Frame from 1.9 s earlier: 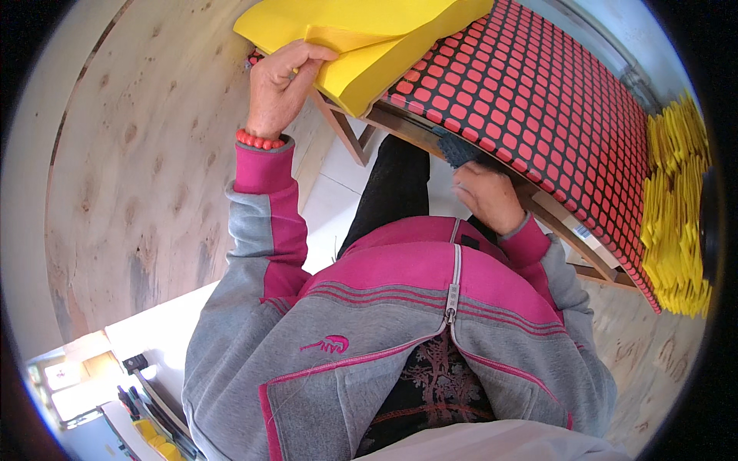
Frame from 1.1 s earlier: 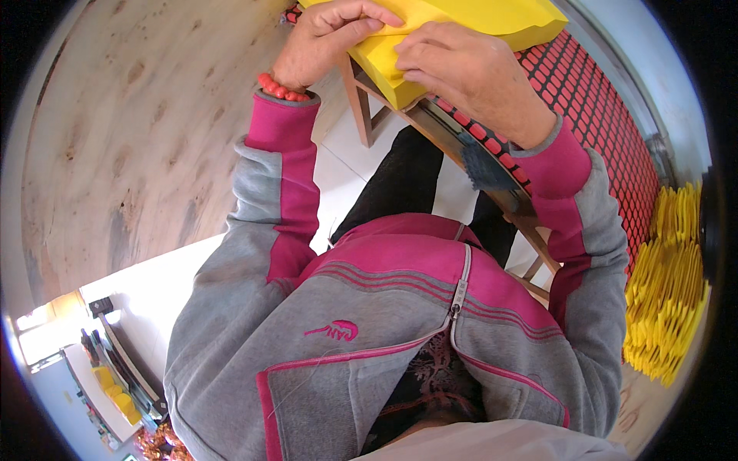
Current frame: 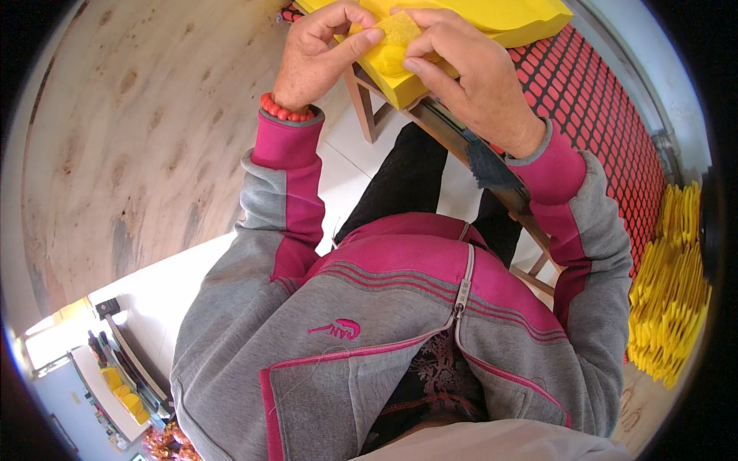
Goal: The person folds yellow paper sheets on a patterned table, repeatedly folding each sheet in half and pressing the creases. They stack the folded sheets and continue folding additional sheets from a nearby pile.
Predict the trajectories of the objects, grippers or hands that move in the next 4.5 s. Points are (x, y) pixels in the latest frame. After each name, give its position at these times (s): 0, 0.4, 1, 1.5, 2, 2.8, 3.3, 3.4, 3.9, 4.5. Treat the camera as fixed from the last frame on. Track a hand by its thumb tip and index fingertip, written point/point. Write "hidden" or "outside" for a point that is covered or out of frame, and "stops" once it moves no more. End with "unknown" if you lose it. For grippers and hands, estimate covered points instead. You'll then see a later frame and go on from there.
bunch of yellow paper sheets: (401, 18) (390, 17) (391, 22) (391, 21) (395, 21) (392, 21) (378, 37) (370, 36) (401, 28) (406, 17)
left hand: (363, 37)/(364, 28) (360, 50)/(365, 34) (359, 35)/(358, 35) (363, 50)/(368, 42) (358, 40)/(359, 31) (363, 52)/(367, 41) (337, 19)/(334, 11) (339, 15)/(332, 9) (354, 33)/(364, 25) (356, 33)/(380, 31)
right hand: (414, 65)/(420, 52) (415, 61)/(424, 48) (412, 63)/(421, 52) (413, 61)/(428, 52) (415, 63)/(421, 50) (416, 62)/(430, 51) (435, 207)/(440, 194) (449, 204)/(453, 190) (484, 177)/(490, 168) (427, 73)/(422, 53)

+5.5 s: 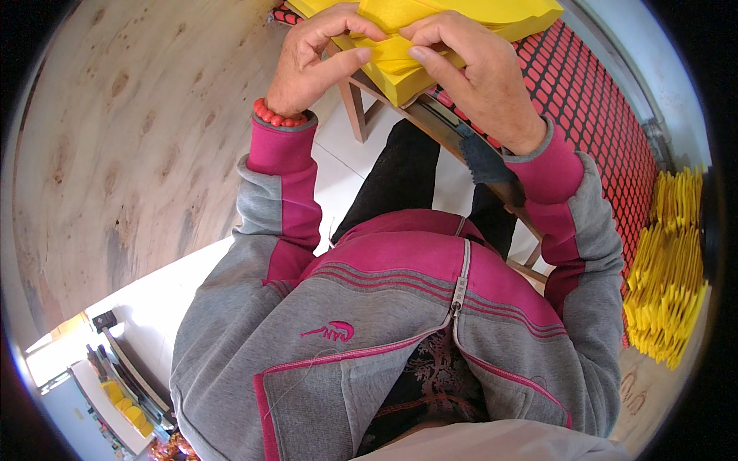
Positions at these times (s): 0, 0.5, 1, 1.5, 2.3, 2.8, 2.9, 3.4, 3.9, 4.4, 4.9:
bunch of yellow paper sheets: (401, 13) (399, 13) (398, 11) (393, 19) (396, 20) (399, 23) (412, 42) (376, 38) (407, 24) (397, 14) (396, 15)
left hand: (355, 52)/(373, 39) (366, 51)/(374, 35) (366, 49)/(375, 33) (378, 42)/(370, 43) (368, 44)/(369, 35) (378, 40)/(374, 40) (375, 33)/(369, 32) (358, 14)/(345, 13) (355, 34)/(376, 31) (353, 39)/(381, 34) (364, 36)/(365, 28)
right hand: (417, 54)/(421, 44) (418, 54)/(425, 44) (417, 53)/(420, 40) (416, 70)/(418, 51) (411, 61)/(422, 53) (428, 43)/(436, 34) (455, 67)/(462, 58) (483, 175)/(486, 164) (461, 194)/(465, 184) (417, 67)/(420, 56) (426, 58)/(433, 48)

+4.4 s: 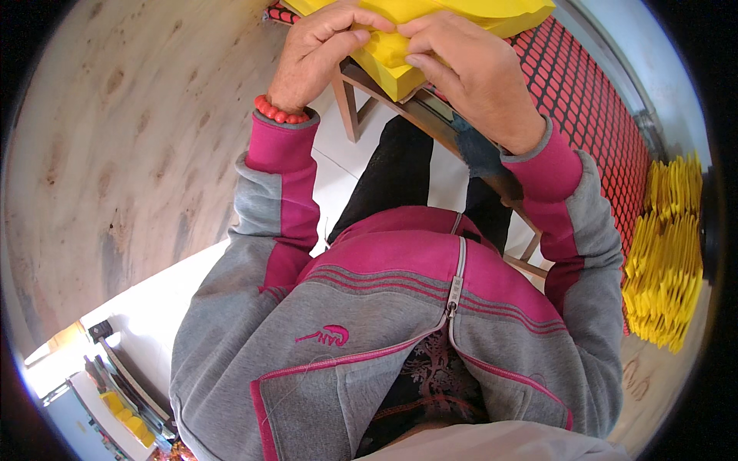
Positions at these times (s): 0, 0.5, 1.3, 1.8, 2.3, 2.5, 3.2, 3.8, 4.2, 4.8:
left hand: (352, 35)/(381, 30) (363, 32)/(364, 24) (363, 39)/(367, 30) (365, 28)/(361, 25) (364, 24)/(355, 18) (363, 23)/(353, 18) (365, 38)/(376, 37) (374, 34)/(366, 34) stops
right hand: (418, 61)/(421, 50) (427, 52)/(434, 42) (423, 52)/(434, 34) (420, 54)/(424, 45) (416, 55)/(423, 47) (419, 51)/(429, 42) (414, 54)/(423, 45) stops

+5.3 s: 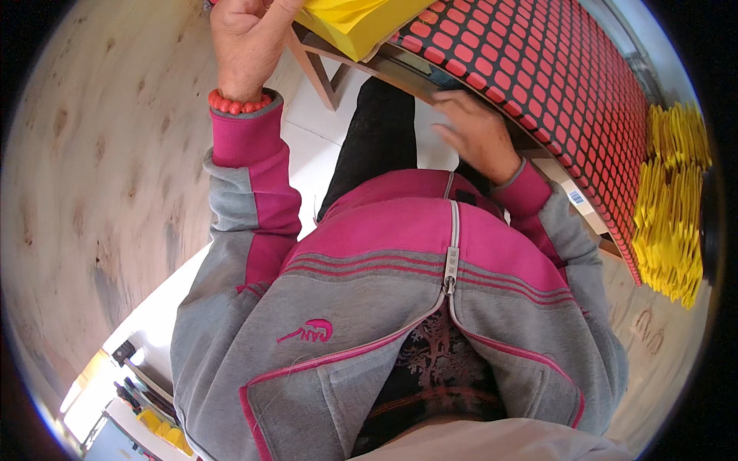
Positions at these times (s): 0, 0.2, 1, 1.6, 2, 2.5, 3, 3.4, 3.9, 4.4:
bunch of yellow paper sheets: (329, 6) outside outside outside outside outside outside stops
left hand: outside outside outside outside outside outside outside/(307, 3) outside/(309, 1) outside (312, 4)/outside
right hand: (439, 128)/(439, 113) (472, 109)/(476, 104) (379, 8)/outside outside outside (364, 0)/outside (366, 1)/outside (366, 2)/outside outside (373, 0)/outside

